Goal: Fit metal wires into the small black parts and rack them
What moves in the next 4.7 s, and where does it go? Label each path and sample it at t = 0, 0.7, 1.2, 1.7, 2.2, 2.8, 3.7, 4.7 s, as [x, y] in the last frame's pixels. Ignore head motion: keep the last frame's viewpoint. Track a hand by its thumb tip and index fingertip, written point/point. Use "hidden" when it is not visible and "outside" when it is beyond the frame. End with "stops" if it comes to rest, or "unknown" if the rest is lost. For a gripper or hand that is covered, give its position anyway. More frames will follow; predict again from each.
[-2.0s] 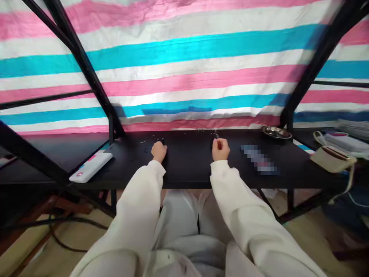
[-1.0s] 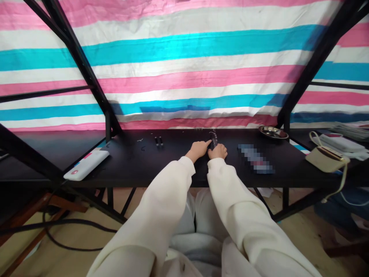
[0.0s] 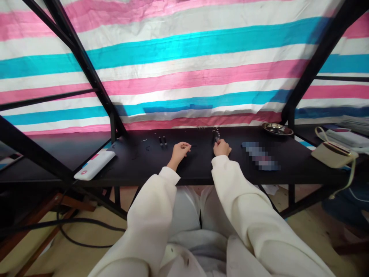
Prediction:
small black part with metal tip: [218, 142] [198, 145] [196, 152] [197, 151] [197, 152] [194, 146] [182, 141] [169, 139]
left hand: [191, 146]/[189, 147] [193, 146]/[191, 145] [195, 150]/[194, 150] [196, 153]/[196, 153] [195, 155]/[196, 152] [196, 149]/[195, 147] [184, 144]/[182, 145] [171, 144]/[169, 145]
right hand: [216, 144]/[216, 143] [202, 147]/[199, 144] [200, 150]/[196, 144] [202, 152]/[198, 149] [201, 152]/[199, 151] [197, 151]/[198, 151] stops

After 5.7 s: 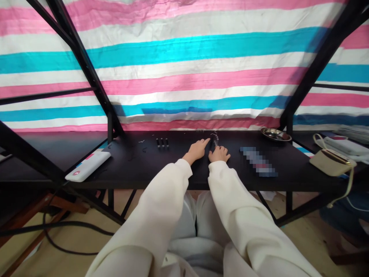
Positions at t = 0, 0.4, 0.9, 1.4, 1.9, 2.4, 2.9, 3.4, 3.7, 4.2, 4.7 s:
small black part with metal tip: hidden hidden hidden hidden [211, 139] [199, 146] [198, 147] [195, 149] [192, 148] [182, 145] [173, 141]
thin metal wire: hidden hidden [197, 146] [189, 146] [188, 146] [191, 147] [191, 147] [193, 149] hidden hidden hidden
left hand: [204, 148]/[210, 139] [208, 147]/[209, 143] [195, 149]/[195, 147] [186, 150]/[186, 148] [186, 149]/[185, 148] [189, 149]/[188, 148] [189, 148]/[188, 147] [191, 149]/[191, 146] [195, 152]/[194, 149] [186, 148]/[185, 148] [176, 145]/[173, 145]
right hand: [211, 151]/[214, 148] [209, 151]/[214, 147] [209, 149]/[214, 145] [209, 151]/[215, 146] [208, 149]/[209, 144] [205, 146]/[204, 146] [203, 146]/[202, 147] [198, 148]/[199, 149] [196, 152]/[197, 151] [193, 155]/[195, 153] [194, 156]/[194, 155]

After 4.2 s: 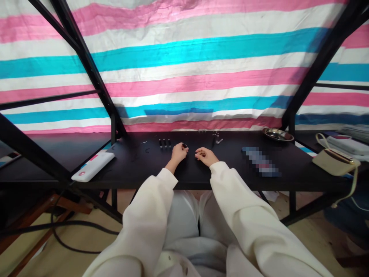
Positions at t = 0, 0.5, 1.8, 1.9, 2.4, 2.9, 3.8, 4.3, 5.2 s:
small black part with metal tip: [184, 145] [175, 141] stops
small black part with metal tip: [220, 141] [220, 141] [221, 141] [221, 142] hidden hidden [196, 144] [197, 145] [194, 150]
left hand: [188, 148]/[187, 148] [178, 145]/[175, 145] [213, 148]/[214, 136] [214, 148]/[214, 137] [210, 144]/[209, 141] [191, 146]/[188, 146] [190, 145]/[188, 146] [191, 145]/[189, 146] [193, 147]/[191, 148]
right hand: [196, 155]/[197, 153] [197, 156]/[196, 155] [222, 145]/[220, 142] [223, 146]/[221, 143] [217, 152]/[218, 148] [201, 153]/[200, 148] [200, 143]/[200, 145] [198, 149]/[201, 137] [195, 155]/[197, 141]

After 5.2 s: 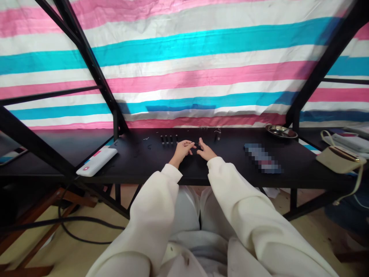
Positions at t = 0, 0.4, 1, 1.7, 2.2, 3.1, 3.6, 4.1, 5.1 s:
small black part with metal tip: [196, 146] [195, 146] [187, 139] [182, 138] stops
small black part with metal tip: [218, 137] [218, 137] [218, 137] [218, 137] [217, 136] [215, 137] [205, 142] [199, 146] [196, 143]
left hand: [195, 143]/[193, 144] [198, 147]/[196, 146] [189, 143]/[188, 143] [184, 142]/[182, 143] [195, 148]/[192, 152] [197, 148]/[194, 153] [196, 148]/[195, 146] [198, 149]/[198, 145] [195, 145]/[194, 142]

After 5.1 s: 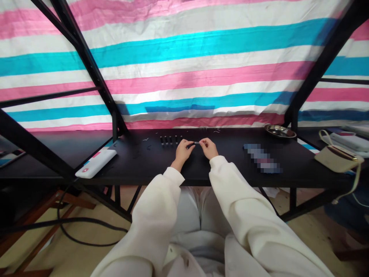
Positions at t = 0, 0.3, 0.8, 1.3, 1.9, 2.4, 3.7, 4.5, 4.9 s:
small black part with metal tip: [195, 143] [197, 142] [198, 142] [199, 142] [200, 144] [200, 146] [187, 140] stops
left hand: [194, 146]/[193, 143] [190, 141]/[190, 140] [191, 141]/[192, 143] [193, 142]/[194, 145] [196, 145]/[198, 146] [197, 146]/[198, 147] [173, 138]/[180, 142] [195, 149]/[196, 151] [200, 154]/[203, 148]
right hand: [201, 142]/[200, 144] [201, 142]/[201, 143] [202, 140]/[201, 142] [203, 140]/[202, 142] [205, 138]/[200, 137] [204, 139]/[201, 135] [187, 143]/[187, 143] [197, 151]/[199, 146] [201, 153]/[200, 146]

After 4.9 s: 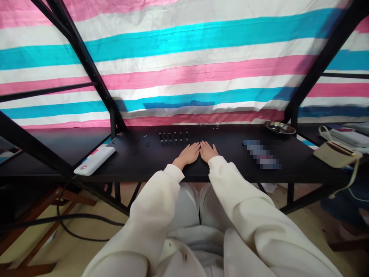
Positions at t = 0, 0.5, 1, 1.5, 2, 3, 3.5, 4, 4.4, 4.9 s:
small black part with metal tip: [187, 136] [187, 136] [187, 136] [187, 136] [187, 136] [187, 137] [187, 137] [190, 143] [193, 142] [196, 142]

